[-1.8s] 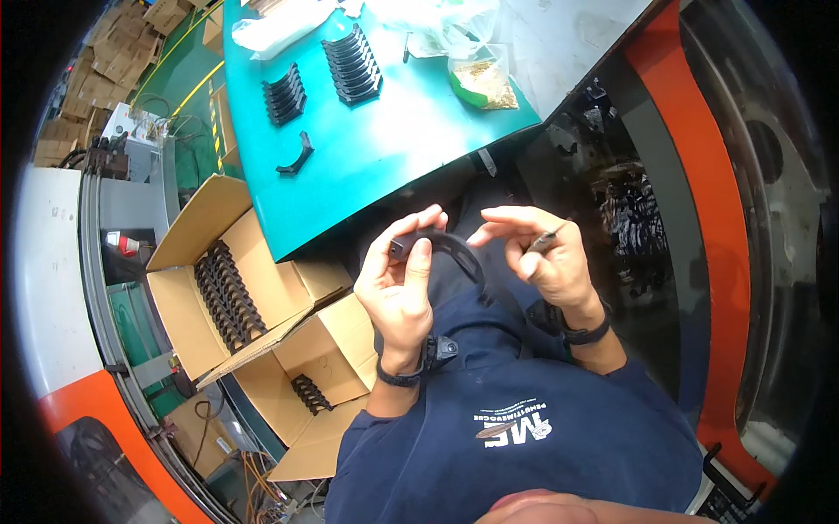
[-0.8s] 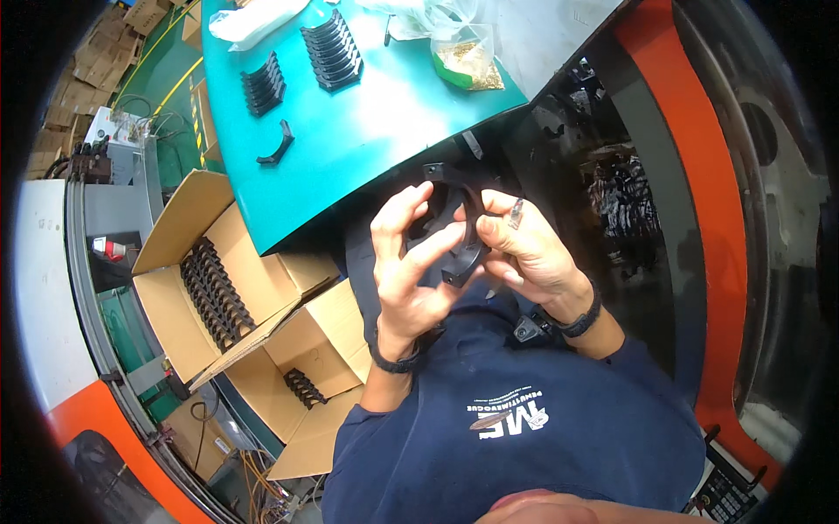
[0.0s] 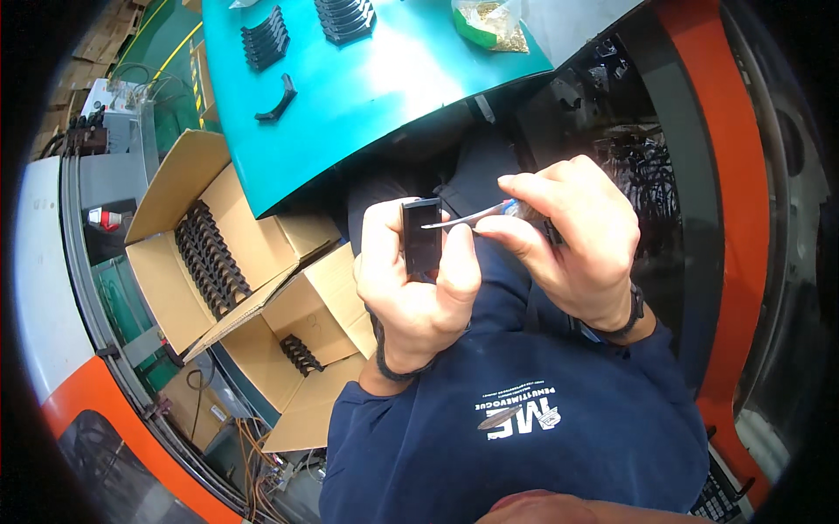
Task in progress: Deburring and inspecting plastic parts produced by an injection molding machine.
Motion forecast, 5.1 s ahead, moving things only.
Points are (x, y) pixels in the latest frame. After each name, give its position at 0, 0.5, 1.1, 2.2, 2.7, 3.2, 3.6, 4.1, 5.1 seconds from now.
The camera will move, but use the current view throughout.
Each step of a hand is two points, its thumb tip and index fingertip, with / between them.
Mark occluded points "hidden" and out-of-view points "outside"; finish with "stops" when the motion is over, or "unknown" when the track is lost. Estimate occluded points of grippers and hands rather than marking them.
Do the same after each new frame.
black curved plastic clamp: (421, 240) (416, 240) (418, 238) (380, 224) (388, 229) (394, 242) (395, 243) (395, 239) (382, 205)
metal deburring knife: (498, 210) (492, 202) (493, 200) (542, 178) (511, 187) (473, 202) (475, 201) (476, 199) (541, 178)
left hand: (459, 227)/(426, 212) (463, 217)/(426, 214) (463, 216)/(430, 215) (400, 201)/(403, 221) (402, 222)/(403, 223) (442, 213)/(407, 223) (441, 211)/(410, 219) (438, 208)/(415, 218) (390, 199)/(404, 207)
right hand: (486, 228)/(516, 185) (479, 221)/(510, 182) (479, 214)/(510, 183) (538, 181)/(551, 167) (498, 200)/(516, 171) (462, 217)/(485, 184) (469, 218)/(482, 178) (471, 213)/(485, 177) (534, 180)/(548, 171)

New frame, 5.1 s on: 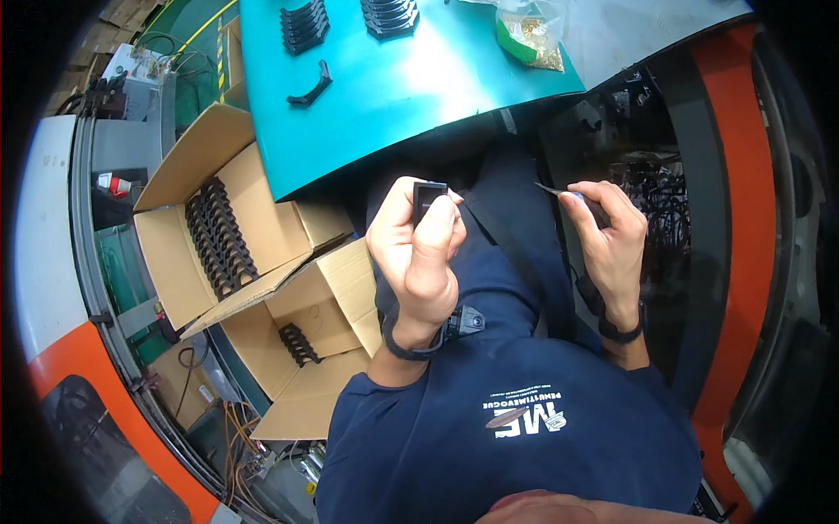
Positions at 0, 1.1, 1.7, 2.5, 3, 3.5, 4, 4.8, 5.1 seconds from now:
black curved plastic clamp: (427, 200) (438, 232) (458, 228) (457, 222) (457, 220) (455, 219) (442, 166) (305, 54) (309, 52)
metal deburring knife: (572, 195) (573, 208) (572, 218) (566, 216) (563, 216) (560, 214) (595, 185) (596, 192) (587, 188)
left hand: (438, 196)/(448, 206) (450, 226)/(451, 222) (471, 226)/(476, 222) (472, 216)/(474, 214) (470, 215)/(474, 211) (471, 212)/(473, 211) (466, 189)/(474, 148) (308, 61)/(308, 53) (308, 57)/(298, 52)
right hand: (565, 196)/(578, 189) (521, 219)/(522, 196) (491, 223)/(471, 206) (487, 211)/(466, 198) (487, 211)/(467, 195) (488, 210)/(467, 194) (549, 167)/(521, 160) (567, 181)/(552, 183) (559, 180)/(548, 176)

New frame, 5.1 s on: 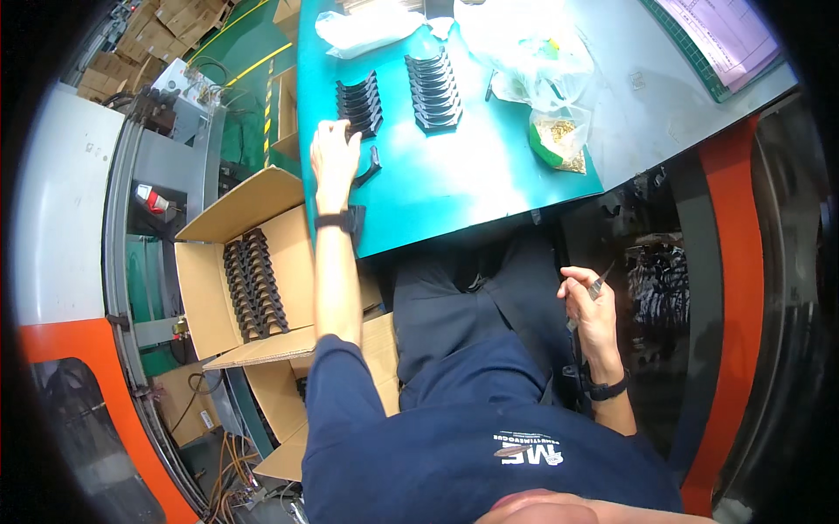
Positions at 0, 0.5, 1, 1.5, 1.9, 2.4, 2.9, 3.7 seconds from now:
black curved plastic clamp: (370, 172) (435, 227) (539, 322) (535, 327) (538, 315) (520, 315) (546, 315) (477, 333)
metal deburring knife: (595, 287) (581, 277) (613, 319) (616, 329) (610, 336) (581, 329) (589, 314) (598, 303)
left hand: (359, 138)/(350, 131) (502, 270)/(511, 257) (539, 332)/(506, 269) (536, 340)/(499, 279) (514, 322)/(500, 277) (524, 325)/(516, 278) (495, 339)/(508, 273) (408, 333)/(471, 325)
right hand: (571, 279)/(562, 276) (555, 272)/(546, 261) (589, 310)/(560, 293) (577, 326)/(566, 285) (561, 337)/(569, 306) (531, 340)/(528, 323) (551, 314)/(540, 313) (574, 291)/(557, 285)

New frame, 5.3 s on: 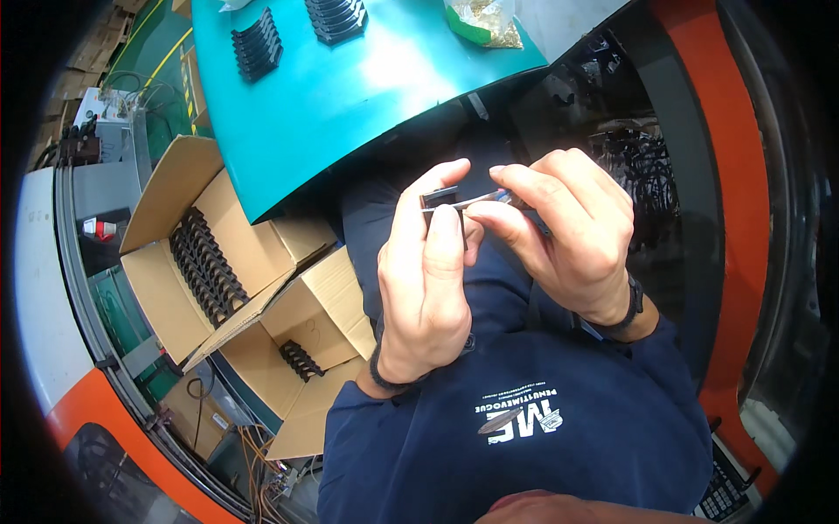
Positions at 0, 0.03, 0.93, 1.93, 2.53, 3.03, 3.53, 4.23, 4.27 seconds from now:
black curved plastic clamp: (439, 202) (439, 202) (423, 214) (270, 89) (250, 66) (240, 64) hidden hidden hidden
metal deburring knife: (493, 198) (493, 198) (530, 169) (434, 40) (430, 30) stops
left hand: (441, 210)/(457, 167) (441, 209)/(458, 168) (412, 194)/(455, 166) (301, 90)/(290, 77) (274, 90)/(268, 80) (385, 63)/(378, 63) (743, 80)/(721, 70) (798, 279)/(805, 245) (796, 255)/(800, 220)
right hand: (483, 210)/(506, 169) (483, 210)/(506, 169) (517, 179)/(538, 153) (439, 54)/(441, 35) (475, 97)/(470, 74) (748, 193)/(750, 180) (732, 470)/(721, 465) unknown

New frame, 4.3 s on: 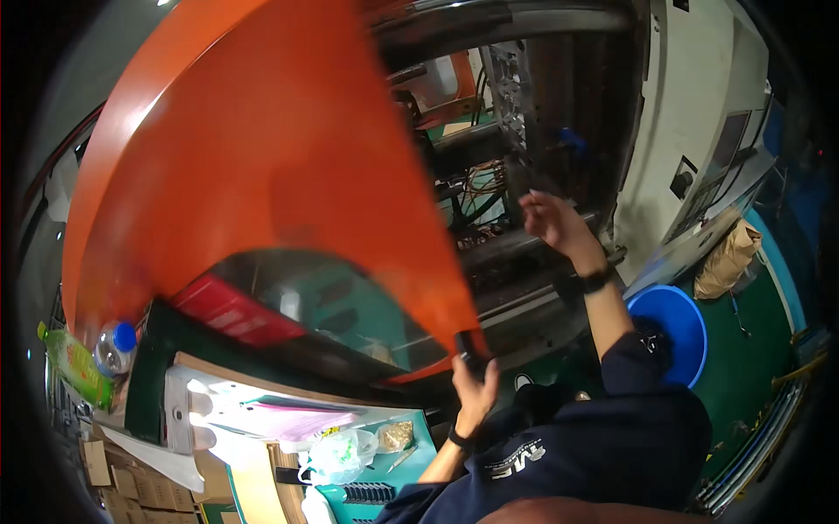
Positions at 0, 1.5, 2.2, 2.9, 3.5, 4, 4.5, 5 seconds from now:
orange sliding machine door with window: (269, 236) (249, 323) stops
black curved plastic clamp: hidden hidden (432, 153) (437, 218) (443, 302) (440, 336) (449, 339) (416, 478)
black curved plastic clamp: hidden hidden hidden hidden hidden (423, 106) (429, 260) (436, 441)
left hand: (491, 360)/(475, 351) (452, 355)/(449, 348) (447, 302)/(444, 300) (451, 301)/(448, 292) (441, 299)/(452, 294) (446, 331)/(454, 327) (460, 346)/(466, 344) (432, 471)/(428, 475)
right hand: (540, 199)/(531, 206) (607, 293)/(597, 298) (433, 159)/(434, 152) (453, 165)/(458, 162) (441, 156)/(441, 150) (427, 108)/(432, 103) (438, 88)/(440, 91) (442, 433)/(448, 434)

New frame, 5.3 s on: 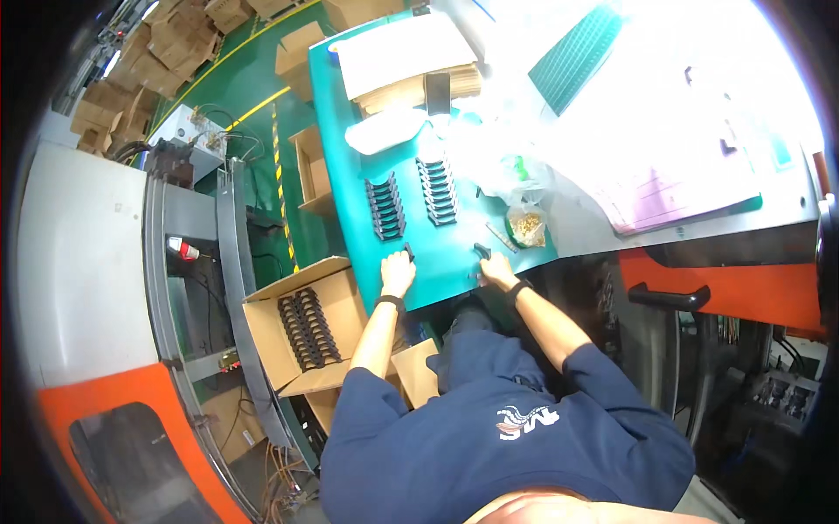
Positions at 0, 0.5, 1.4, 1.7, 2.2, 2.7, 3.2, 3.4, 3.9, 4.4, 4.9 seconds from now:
black curved plastic clamp: (482, 255) (466, 249) (466, 249) (466, 249) hidden hidden hidden hidden hidden hidden hidden
left hand: (411, 264)/(404, 260) (507, 240)/(507, 233) (531, 223)/(530, 222) (600, 327)/(609, 331) (709, 429)/(713, 437) (803, 387)/(802, 385) (806, 369)/(806, 367) (805, 373)/(807, 369) unknown
right hand: (482, 260)/(482, 269) (494, 264)/(499, 270) (591, 355)/(585, 354) (621, 332)/(598, 325) (676, 402)/(676, 392) (651, 464)/(652, 453) (655, 465)/(655, 456) (657, 464)/(656, 456) (659, 455)/(658, 448) (696, 444)/(704, 431) (699, 428)/(703, 420)

